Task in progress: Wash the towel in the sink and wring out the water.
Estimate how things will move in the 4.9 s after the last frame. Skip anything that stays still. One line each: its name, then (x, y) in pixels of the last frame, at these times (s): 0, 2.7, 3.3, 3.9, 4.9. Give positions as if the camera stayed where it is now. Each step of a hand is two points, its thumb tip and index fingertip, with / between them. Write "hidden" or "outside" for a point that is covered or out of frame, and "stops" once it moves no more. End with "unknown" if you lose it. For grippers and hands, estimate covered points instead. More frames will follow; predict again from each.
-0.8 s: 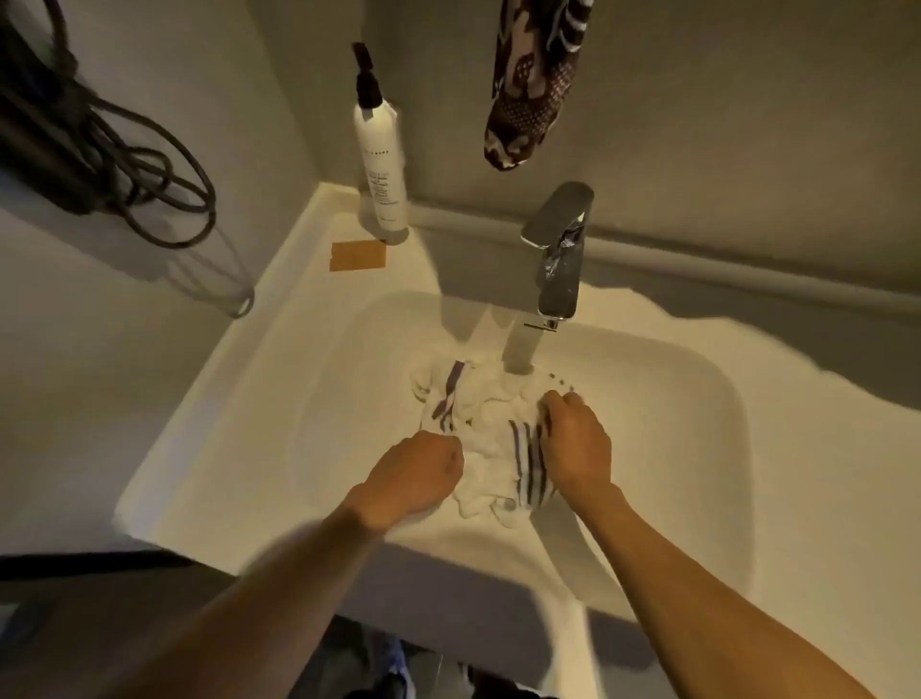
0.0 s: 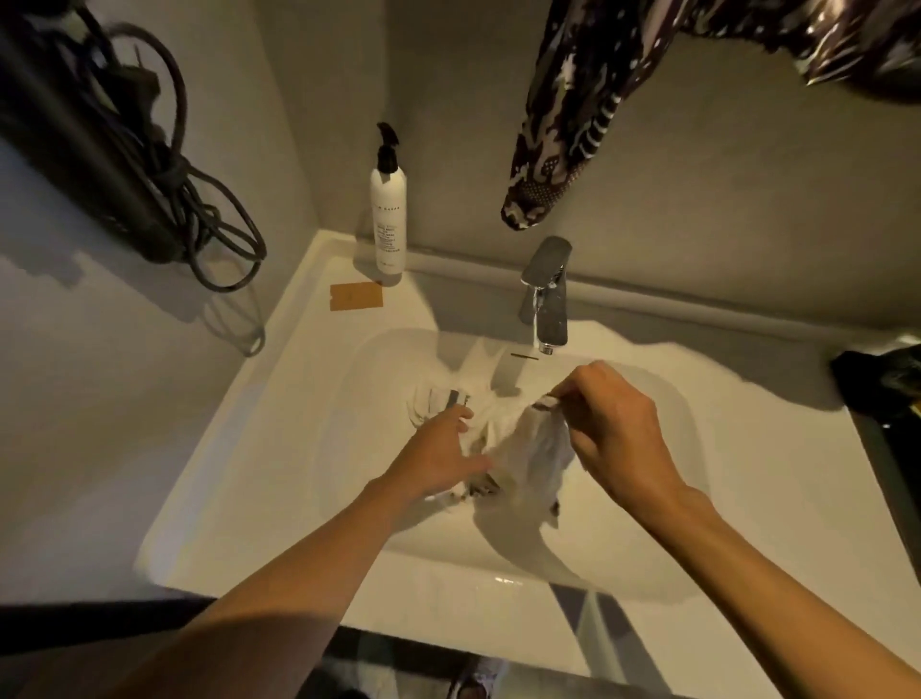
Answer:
white towel with dark stripes: (530, 454) (542, 399) (506, 431) (489, 464) (512, 407)
left hand: (498, 464)/(476, 422) (532, 343)/(551, 337) (528, 398)/(514, 386) (500, 423)/(487, 421) (529, 366)/(517, 355)
right hand: (564, 419)/(560, 400) (559, 379)/(518, 407) (468, 474)/(485, 449) (474, 503)/(485, 494) (473, 463)/(462, 456)

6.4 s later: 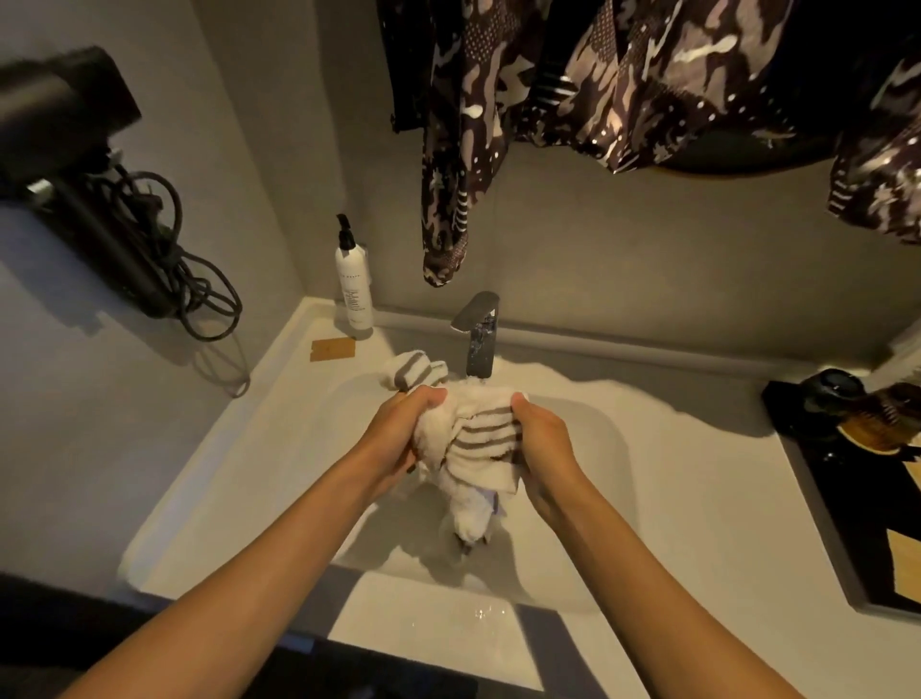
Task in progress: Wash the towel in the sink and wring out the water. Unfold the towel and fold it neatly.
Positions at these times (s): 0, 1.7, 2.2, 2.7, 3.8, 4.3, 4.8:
white towel with dark stripes: (463, 440) (561, 253) (597, 234) (559, 400) (599, 334) (745, 525) outside

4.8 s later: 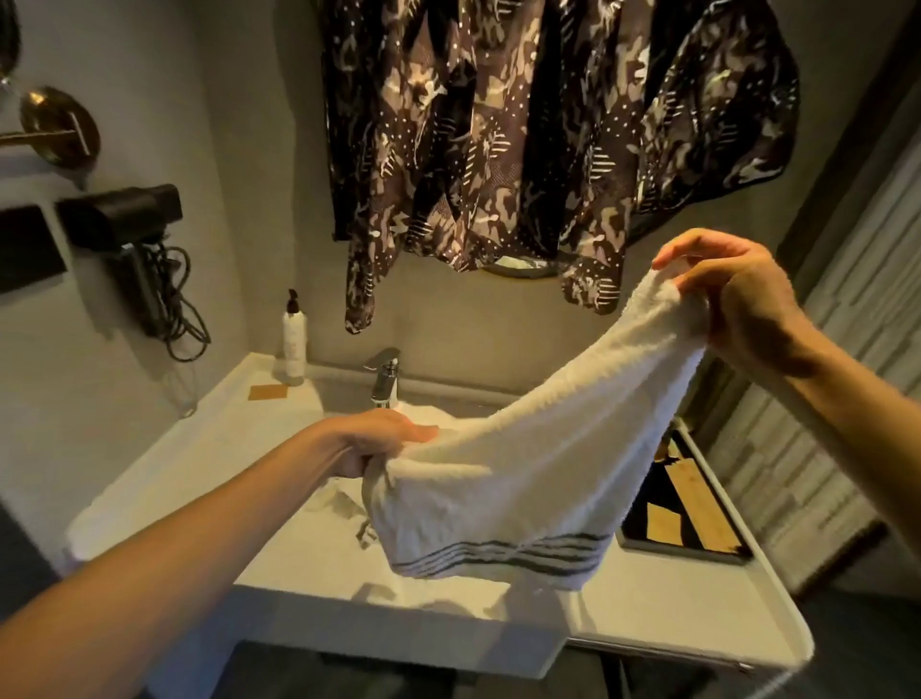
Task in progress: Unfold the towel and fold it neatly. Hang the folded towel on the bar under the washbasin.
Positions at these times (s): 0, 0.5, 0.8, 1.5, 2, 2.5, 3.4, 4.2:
white towel with dark stripes: (525, 468) (650, 554) (779, 619) (895, 652) outside outside outside (631, 678)
left hand: (439, 451)/(434, 466) (479, 466)/(484, 448) (547, 486)/(576, 487) (752, 487)/(743, 485) outside/(919, 598) outside outside (603, 668)/(618, 660)
right hand: (674, 296)/(654, 268) (865, 422)/(831, 395) outside outside outside outside/(913, 643) outside (675, 669)/(669, 665)

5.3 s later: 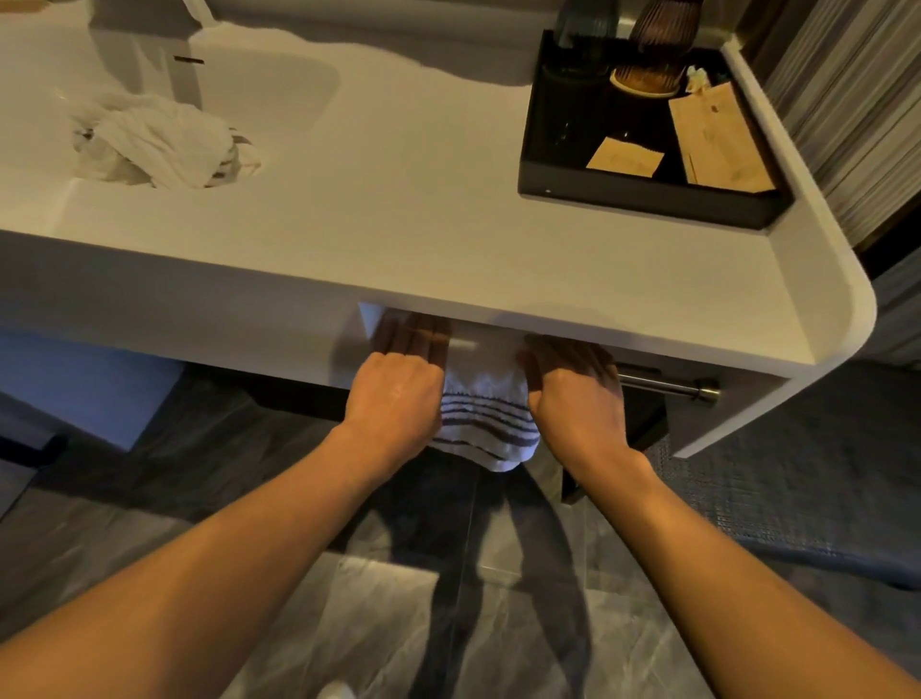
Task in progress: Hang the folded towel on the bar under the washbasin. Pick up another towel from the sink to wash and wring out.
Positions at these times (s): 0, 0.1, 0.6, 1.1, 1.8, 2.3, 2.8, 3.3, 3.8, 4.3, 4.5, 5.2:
white towel with dark stripes: (170, 141) (170, 141) (170, 141) (170, 141) (170, 141) (46, 42) outside outside outside outside outside outside
left hand: (417, 395)/(418, 402) (423, 403)/(422, 406) (380, 508)/(405, 402) outside outside (13, 104)/(40, 99) outside outside outside/(24, 36) outside outside outside
right hand: (552, 395)/(542, 394) (550, 389)/(543, 384) (554, 443)/(555, 399) outside (125, 90)/(155, 95) (80, 36)/(68, 18) outside outside outside outside outside outside

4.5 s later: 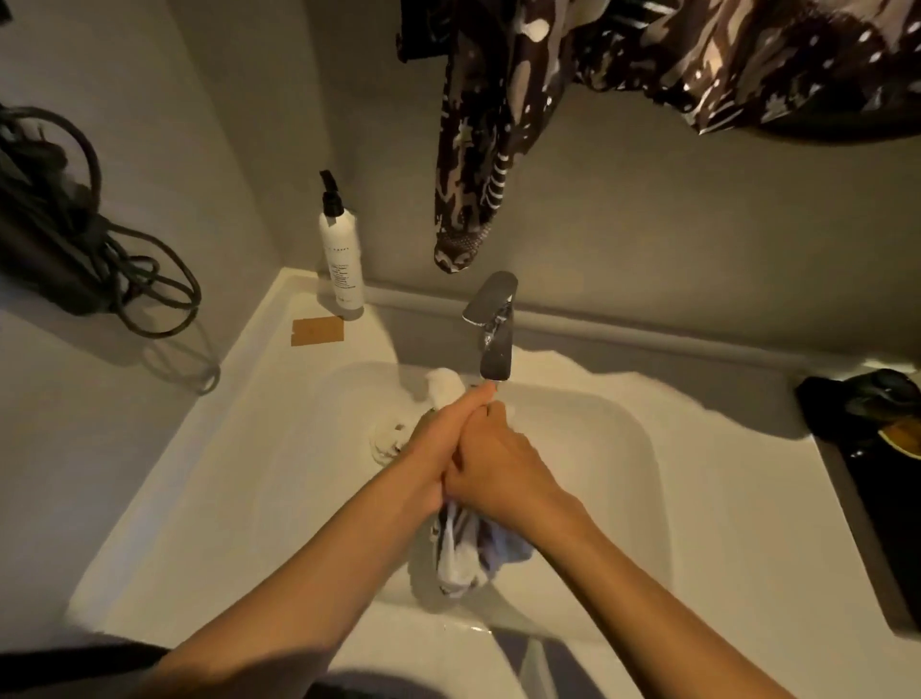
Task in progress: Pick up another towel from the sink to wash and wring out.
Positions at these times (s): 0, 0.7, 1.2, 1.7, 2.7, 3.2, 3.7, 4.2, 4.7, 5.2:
white towel with dark stripes: (468, 526) (473, 449) (439, 462) (448, 476) (450, 437) (443, 465) (450, 490) (451, 503) (477, 467) (529, 456)
left hand: (497, 381)/(502, 410) (467, 342)/(464, 353) (474, 373)/(470, 379) (477, 404)/(448, 403) (452, 379)/(434, 376) (463, 425)/(461, 417) (458, 450)/(457, 454) (456, 457)/(454, 464) (435, 427)/(461, 459) (487, 362)/(490, 382)
right hand: (444, 457)/(462, 399) (485, 452)/(420, 463) (428, 460)/(422, 443) (418, 519)/(449, 451) (500, 429)/(409, 433) (407, 512)/(417, 506) (403, 520)/(414, 512) (406, 539)/(419, 525) (459, 536)/(466, 479) (581, 466)/(544, 438)

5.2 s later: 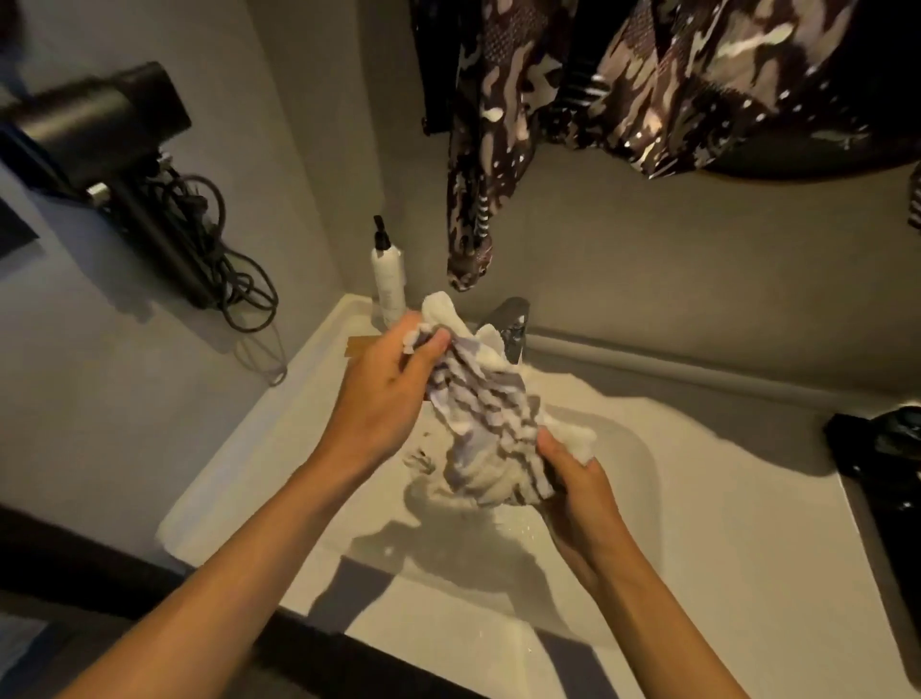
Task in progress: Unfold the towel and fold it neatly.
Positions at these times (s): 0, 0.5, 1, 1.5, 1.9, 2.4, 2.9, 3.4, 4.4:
white towel with dark stripes: (486, 418) (475, 279) (429, 269) (369, 256) (385, 434) (424, 479) (430, 446) (443, 417) (446, 283)
left hand: (441, 331)/(449, 350) outside unknown
right hand: (533, 434)/(517, 420) (594, 335)/(593, 350) unknown

